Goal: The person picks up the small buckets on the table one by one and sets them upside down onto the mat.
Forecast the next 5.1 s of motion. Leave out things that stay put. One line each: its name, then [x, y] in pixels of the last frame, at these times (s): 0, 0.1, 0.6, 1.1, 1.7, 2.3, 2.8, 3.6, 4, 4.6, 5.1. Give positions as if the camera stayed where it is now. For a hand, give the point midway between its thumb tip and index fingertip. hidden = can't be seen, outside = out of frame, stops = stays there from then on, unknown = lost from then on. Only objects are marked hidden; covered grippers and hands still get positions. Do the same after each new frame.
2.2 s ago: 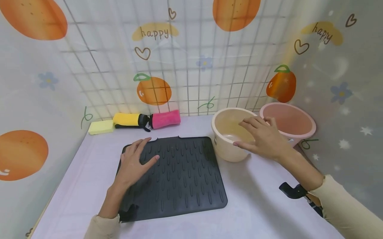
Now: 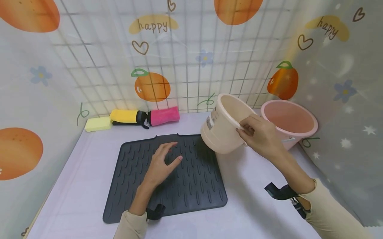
cream plastic bucket: [227, 124] [225, 124] [222, 122] [222, 122] [219, 125] [211, 128] [187, 127] [150, 131] [131, 135] [106, 135] [99, 136]
left hand: [178, 150] [178, 150] [180, 145] [184, 133] [189, 124] [188, 122] [162, 123] [123, 130] [104, 135] [78, 135] [77, 126]
right hand: [238, 130] [240, 128] [244, 124] [247, 126] [245, 127] [242, 129] [232, 144] [215, 176] [212, 182] [212, 188] [212, 188]

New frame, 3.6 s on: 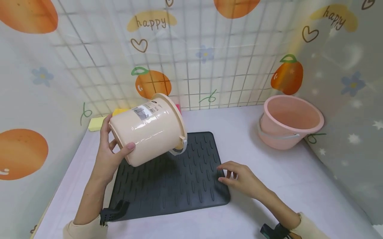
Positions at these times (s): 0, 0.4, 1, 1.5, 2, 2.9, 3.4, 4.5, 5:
cream plastic bucket: [149, 130] [131, 134] [106, 134] [98, 136] [103, 143] [125, 148] [130, 149] stops
left hand: [122, 129] [103, 134] [78, 135] [76, 126] [94, 128] [123, 135] [130, 134] [140, 131] [156, 128]
right hand: [216, 174] [214, 181] [214, 187] stops

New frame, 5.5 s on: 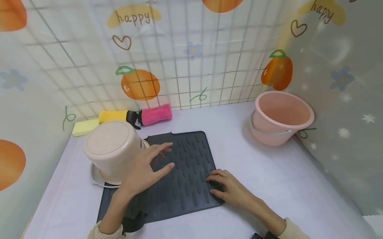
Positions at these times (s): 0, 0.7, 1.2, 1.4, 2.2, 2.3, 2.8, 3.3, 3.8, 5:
left hand: [171, 155] [192, 175] [196, 187] [196, 188] [196, 195] stops
right hand: [207, 187] [207, 187] [207, 187] [208, 187] [209, 178] [211, 172] [229, 147] [248, 129] [260, 120] [271, 124]

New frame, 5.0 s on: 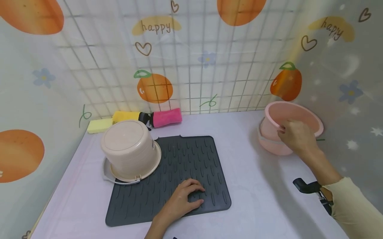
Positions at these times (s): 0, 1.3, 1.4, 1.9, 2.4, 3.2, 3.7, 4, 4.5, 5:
pink plastic bucket: [290, 127] [269, 123] [268, 123] [269, 122] [263, 120] [254, 121] [252, 123] [245, 120] [226, 116] [215, 117]
left hand: [203, 197] [204, 196] [204, 196] [202, 180] [209, 138] [230, 118] [232, 122] [227, 120] [207, 116] [197, 117]
right hand: [280, 131] [288, 120] [287, 120] [290, 119] [288, 117] [279, 116] [275, 121] [274, 120] [268, 129] [249, 151]

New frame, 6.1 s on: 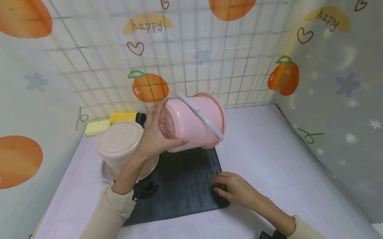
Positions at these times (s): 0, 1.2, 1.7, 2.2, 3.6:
pink plastic bucket: [192, 123] [183, 127] [182, 132] [184, 138] [184, 140]
left hand: [176, 120] [174, 118] [178, 121] [185, 124] [189, 122]

